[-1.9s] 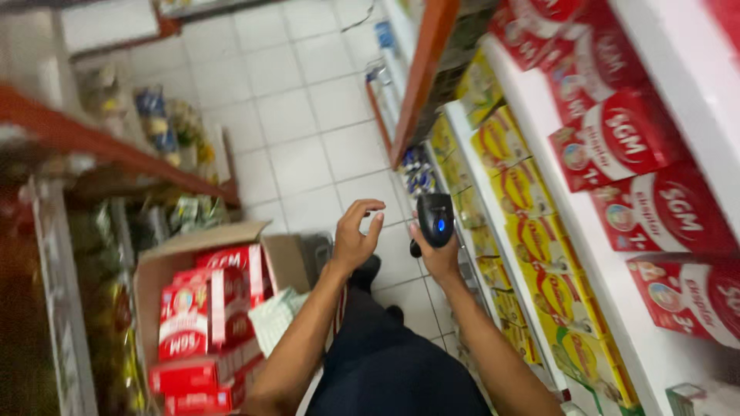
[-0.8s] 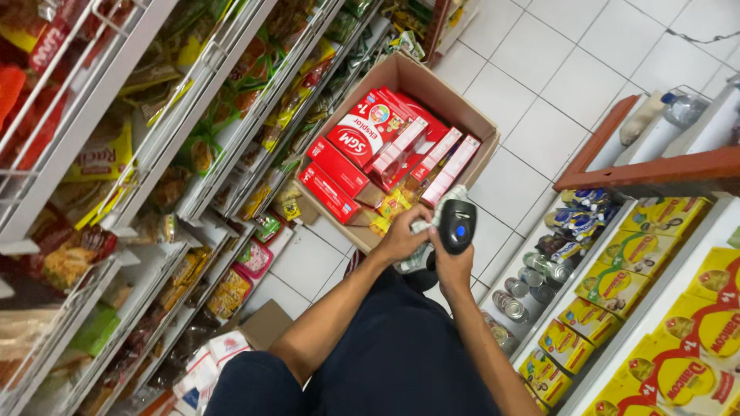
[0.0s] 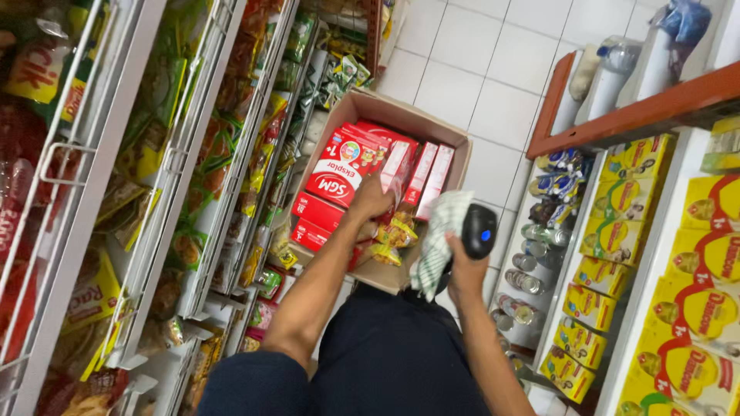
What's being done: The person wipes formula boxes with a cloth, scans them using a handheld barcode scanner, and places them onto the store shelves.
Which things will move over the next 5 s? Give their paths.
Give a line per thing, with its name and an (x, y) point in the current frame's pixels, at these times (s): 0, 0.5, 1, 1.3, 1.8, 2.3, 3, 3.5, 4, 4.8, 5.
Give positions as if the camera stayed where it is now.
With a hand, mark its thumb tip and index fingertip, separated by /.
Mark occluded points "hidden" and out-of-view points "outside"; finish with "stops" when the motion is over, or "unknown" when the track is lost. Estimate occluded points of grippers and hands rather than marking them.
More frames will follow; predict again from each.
black handheld barcode scanner: (478, 231) (414, 213) (426, 200) (509, 199) (452, 228) (461, 205) (485, 240) (468, 215) (401, 228) (418, 259) (407, 258)
green and white checked cloth: (439, 240) (435, 194) (448, 182) (477, 187) (419, 230) (433, 202) (451, 238) (436, 223) (387, 221) (324, 238) (324, 238)
red SGM Ananda 6-12 formula box: (395, 169) (397, 180) (415, 159) (420, 189) (414, 180) (407, 197) (440, 215) (354, 249) (346, 261) (345, 266) (323, 255)
left hand: (394, 187)/(378, 173) (387, 232)/(386, 188) (395, 203)/(396, 158) (381, 209)/(398, 169) (401, 197)/(397, 160) (392, 201)/(419, 187) (418, 214)/(440, 214) (352, 254)/(378, 255) (342, 268)/(363, 266) (340, 276)/(324, 247) (320, 266)/(305, 243)
right hand: (448, 236)/(463, 223) (395, 221)/(415, 203) (408, 207)/(427, 194) (469, 199)/(482, 182) (416, 232)/(437, 207) (429, 211)/(437, 207) (451, 238)/(462, 234) (438, 220)/(450, 219) (385, 243)/(394, 238) (389, 272)/(395, 263) (380, 279)/(385, 267)

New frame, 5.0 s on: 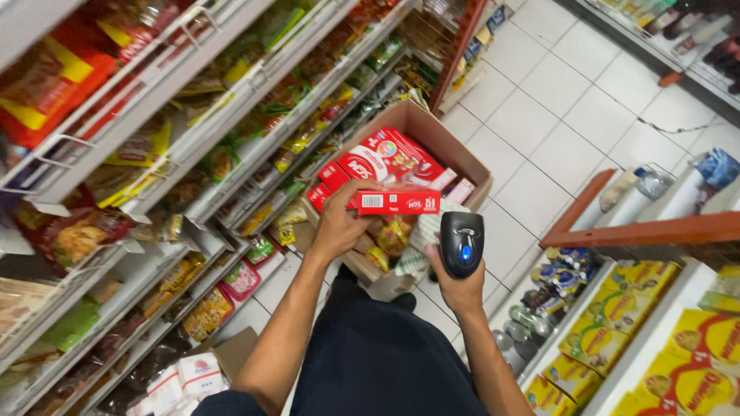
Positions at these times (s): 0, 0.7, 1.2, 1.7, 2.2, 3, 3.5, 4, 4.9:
black handheld barcode scanner: (461, 243) (381, 261) (478, 279) (474, 329) outside outside outside outside (566, 365)
red SGM Ananda 6-12 formula box: (397, 201) (378, 160) (409, 220) (444, 235) (499, 363) outside outside (500, 337) (644, 361)
left hand: (382, 217)/(379, 189) (368, 193)/(364, 173) (401, 208)/(404, 188) (442, 189)/(445, 180) (475, 335)/(505, 296) outside (481, 403)/(491, 397) (471, 315)/(485, 311) (634, 318)/(668, 321)
right hand: (428, 253)/(436, 245) (355, 274)/(368, 265) (454, 271)/(462, 259) (447, 312)/(459, 308) outside outside outside (449, 387)/(466, 393) (550, 335)/(571, 365)

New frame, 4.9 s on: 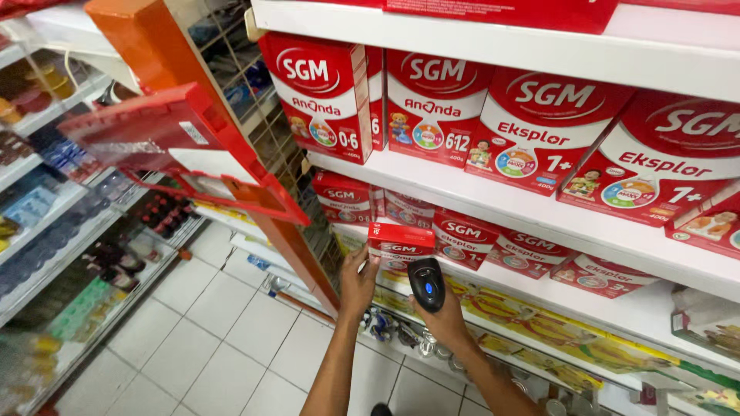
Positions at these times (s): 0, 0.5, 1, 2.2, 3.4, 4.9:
black handheld barcode scanner: (425, 283) (411, 251) (421, 232) (555, 385) outside outside
red SGM Ananda 6-12 formula box: (400, 246) (396, 211) (413, 187) hidden hidden hidden
left hand: (377, 258)/(371, 241) (378, 221)/(371, 208) (401, 205)/(391, 196) (518, 339)/(522, 342) outside outside
right hand: (411, 299)/(424, 279) (395, 262)/(415, 236) (405, 244)/(421, 226) (532, 368)/(536, 364) outside outside

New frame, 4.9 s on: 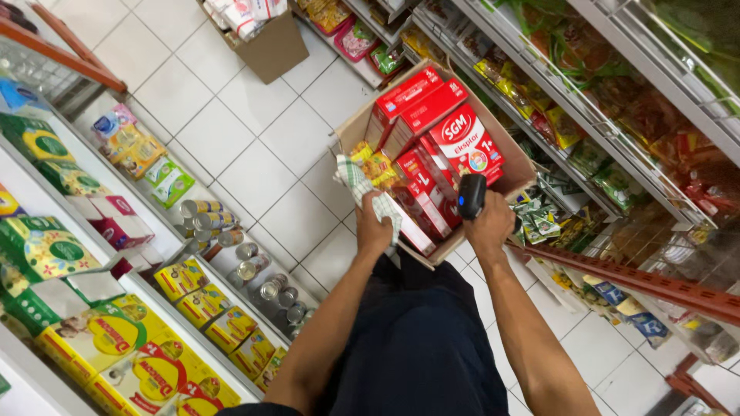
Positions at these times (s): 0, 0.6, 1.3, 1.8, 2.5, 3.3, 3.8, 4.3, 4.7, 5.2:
black handheld barcode scanner: (471, 196) (456, 178) (447, 184) (457, 179) (430, 188) (469, 141) (479, 101) (475, 92) (488, 69) (467, 101)
green and white checked cloth: (365, 194) (359, 183) (361, 168) (361, 173) (343, 159) (356, 155) stops
red SGM Eksplor 3+ formula box: (429, 211) (423, 196) (418, 186) (419, 189) (400, 183) (421, 162) (438, 125) (431, 124) (436, 122) (386, 143)
red SGM Eksplor 1+ formula box: (467, 143) (467, 128) (457, 111) (444, 107) (443, 110) (478, 72) stops
open cardboard carton of formula boxes: (434, 162) (432, 147) (423, 133) (419, 126) (409, 125) (451, 101) stops
left hand: (385, 218)/(377, 191) (378, 200)/(351, 172) (382, 199)/(370, 183) (386, 207)/(374, 193) (369, 190)/(336, 169) (435, 168)/(419, 162) (442, 142)/(407, 123) (432, 143)/(406, 133) (429, 157)/(409, 135) (370, 160)/(369, 153)
right hand: (470, 203)/(481, 196) (459, 188)/(468, 174) (465, 188)/(465, 180) (474, 183)/(471, 178) (445, 193)/(447, 183) (462, 154)/(461, 161) (473, 125)/(469, 118) (464, 126)/(460, 89) (476, 98)/(466, 82) (454, 131)/(445, 117)

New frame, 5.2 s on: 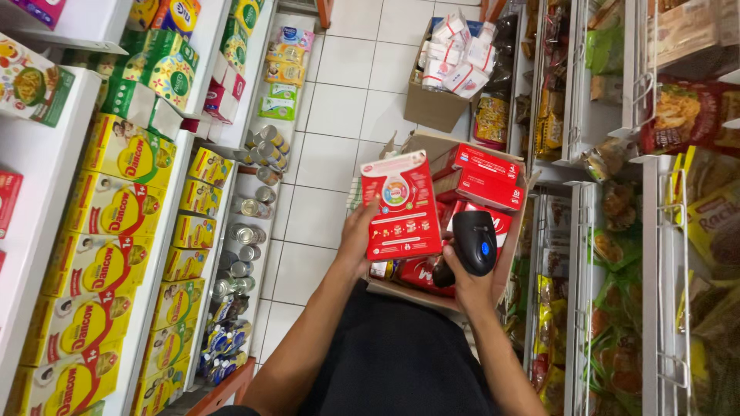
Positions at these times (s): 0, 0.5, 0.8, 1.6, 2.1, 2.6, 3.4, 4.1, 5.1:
black handheld barcode scanner: (474, 242) (425, 263) (413, 275) (404, 210) (336, 216) (298, 249) (277, 201) (221, 142) (188, 126)
red SGM Eksplor 3+ formula box: (400, 206) (387, 194) (374, 196) (293, 292) (245, 348) (171, 388) (115, 300) (109, 177) (102, 127)
left hand: (377, 203)/(385, 200) (369, 196)/(380, 192) (363, 195)/(371, 192) (346, 282)/(335, 264) (277, 321)/(273, 295) (245, 348)/(220, 327) (217, 278)/(192, 265) (180, 202)/(157, 207) (157, 175)/(156, 183)
right hand: (445, 248)/(451, 235) (409, 280)/(418, 263) (397, 293)/(404, 278) (384, 239)/(371, 217) (333, 229)/(313, 236) (293, 270)/(292, 265) (265, 229)/(260, 207) (217, 170)/(219, 156) (195, 151)/(194, 141)

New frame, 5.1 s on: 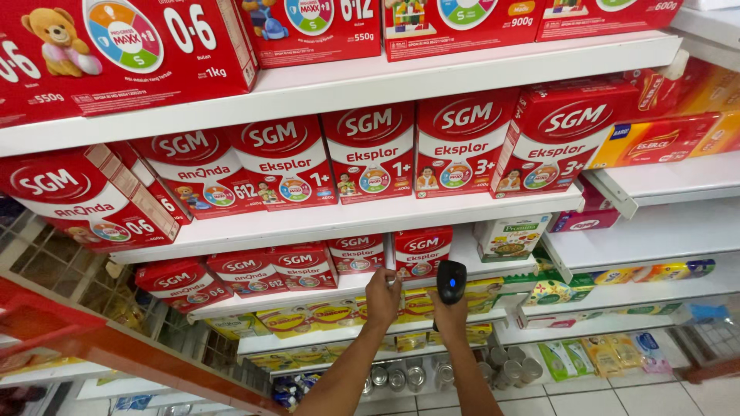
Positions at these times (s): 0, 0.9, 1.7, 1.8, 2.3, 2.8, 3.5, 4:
black handheld barcode scanner: (451, 281) (440, 362) outside outside outside outside outside outside
red SGM Eksplor 3+ formula box: (422, 252) (374, 247) stops
left hand: (400, 276)/(393, 276) (392, 347)/(397, 342) outside outside outside outside outside outside
right hand: (431, 293)/(440, 288) (412, 350)/(423, 343) outside outside outside outside outside outside

